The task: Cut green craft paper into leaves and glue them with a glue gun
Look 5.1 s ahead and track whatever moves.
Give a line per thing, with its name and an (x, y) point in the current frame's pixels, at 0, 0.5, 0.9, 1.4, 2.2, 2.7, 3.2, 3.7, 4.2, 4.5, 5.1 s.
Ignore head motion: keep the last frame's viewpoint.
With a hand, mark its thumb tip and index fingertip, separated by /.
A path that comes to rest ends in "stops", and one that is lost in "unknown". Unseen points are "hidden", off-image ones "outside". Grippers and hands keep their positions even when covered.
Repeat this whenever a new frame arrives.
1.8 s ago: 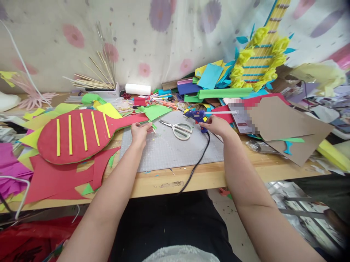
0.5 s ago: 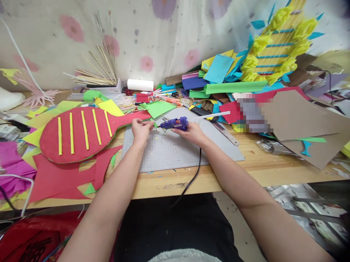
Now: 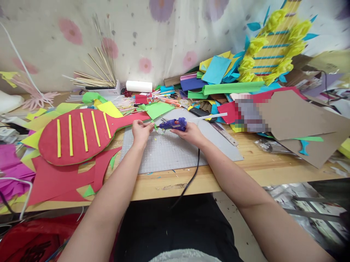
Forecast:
blue hot glue gun: (175, 125) (176, 123) (177, 122) (198, 112) (199, 114) stops
small stick with green paper wrap: (155, 127) (157, 128) (159, 128) (159, 128) (160, 125) (162, 126) (162, 127) (164, 125) (164, 128) stops
left hand: (154, 123)/(142, 122) (158, 123)/(146, 122) (160, 125)/(148, 123) (160, 124)/(147, 123) (158, 121)/(147, 123) (163, 123)/(150, 124) (164, 123)/(152, 123) (159, 118)/(151, 117) (166, 122)/(162, 125) stops
right hand: (171, 130)/(172, 127) (172, 129)/(173, 125) (172, 128)/(174, 125) (191, 116)/(194, 117) (165, 132)/(168, 123) (161, 128)/(166, 125) (161, 129)/(164, 128) (165, 128)/(167, 132) (165, 130)/(165, 134) (165, 130)/(163, 131) (166, 131)/(165, 130)

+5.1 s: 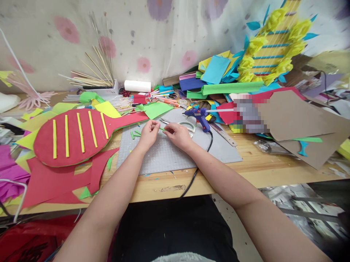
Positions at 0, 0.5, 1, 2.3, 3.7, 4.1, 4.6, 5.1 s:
white-handled scissors: (184, 127) (184, 127) (184, 127) (184, 127) (173, 131) stops
left hand: (163, 123)/(158, 125) (164, 125)/(158, 121) (161, 123)/(155, 118) (163, 121)/(155, 120) (159, 126)/(147, 118) (162, 127)/(149, 118) (162, 127)/(150, 118) (161, 128)/(153, 117)
right hand: (164, 132)/(163, 130) (164, 131)/(162, 130) (165, 128)/(165, 130) (163, 127)/(165, 133) (168, 136)/(174, 129) (167, 137)/(173, 131) (168, 135)/(175, 131) (170, 136)/(176, 130)

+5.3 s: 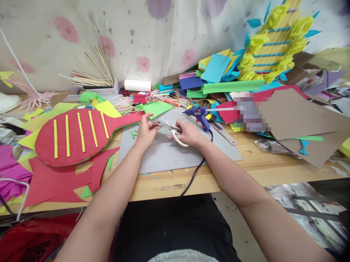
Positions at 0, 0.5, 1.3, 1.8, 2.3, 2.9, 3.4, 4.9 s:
left hand: (161, 127)/(153, 116) (159, 127)/(153, 115) (158, 126)/(155, 113) (159, 127)/(155, 113) (160, 126)/(157, 110) (162, 125)/(153, 113) stops

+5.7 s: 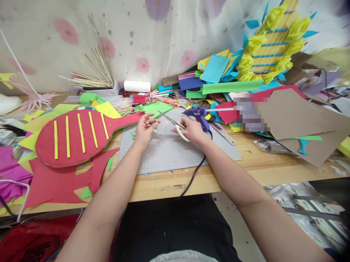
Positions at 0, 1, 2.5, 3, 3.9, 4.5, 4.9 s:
left hand: (159, 123)/(153, 116) (156, 126)/(155, 123) (155, 125)/(154, 122) (156, 127)/(155, 123) (156, 124)/(147, 117) (128, 120)/(124, 117) (144, 126)/(137, 121)

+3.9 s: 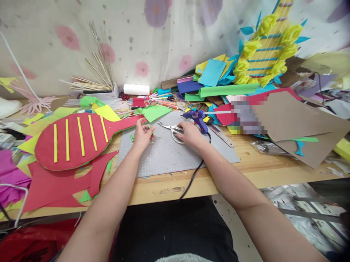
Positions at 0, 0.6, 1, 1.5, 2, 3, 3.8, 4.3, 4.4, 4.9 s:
green paper sheet: (155, 113) (155, 113) (155, 113) (155, 113) (155, 113) (157, 117) (147, 120) stops
short pale stick: hidden (153, 132) (153, 132) (153, 132) (153, 132) (153, 133) (166, 125) (161, 131) (162, 131) (155, 129)
left hand: (156, 126)/(147, 120) (128, 123)/(124, 120) (143, 128)/(137, 124) (118, 116)/(117, 122) (130, 118)/(129, 120) (141, 124)/(133, 122) (140, 122)/(139, 122) (162, 127)/(161, 129) (162, 127)/(161, 128) (155, 124)/(152, 125)
right hand: (176, 134)/(178, 128) (176, 133)/(177, 128) (178, 132)/(178, 128) (180, 131)/(179, 127) (159, 129)/(155, 121) (152, 130)/(150, 129) (166, 124)/(168, 126) (161, 134)/(163, 131) (162, 135)/(163, 132) (193, 132)/(200, 134)

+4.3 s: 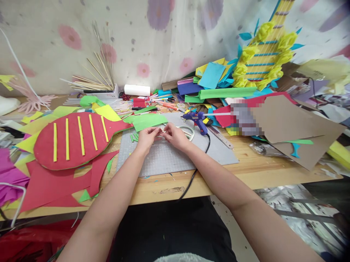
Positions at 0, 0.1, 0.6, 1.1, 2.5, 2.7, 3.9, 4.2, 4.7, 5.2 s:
blue hot glue gun: (196, 118) (196, 118) (196, 118) (198, 111) (180, 124) (181, 123) (194, 116) stops
short pale stick: (162, 131) (162, 131) (156, 129) (156, 129) (157, 131) (158, 132) (155, 126) (154, 126) (153, 124) (158, 122)
left hand: (163, 127)/(162, 129) (163, 127)/(161, 129) (155, 125)/(153, 125) (158, 126)/(155, 124) (159, 129)/(158, 128) (160, 129)/(159, 129) (155, 124)/(154, 124) (154, 124)/(154, 123) (151, 121)/(154, 121) (139, 127)/(134, 127)
right hand: (162, 134)/(163, 131) (162, 135)/(163, 133) (193, 133)/(200, 135) (192, 117)/(191, 120) (177, 129)/(183, 134) (177, 128)/(184, 134) (190, 121)/(198, 120) (170, 133)/(176, 124) (151, 127)/(159, 116) (156, 128)/(162, 116)

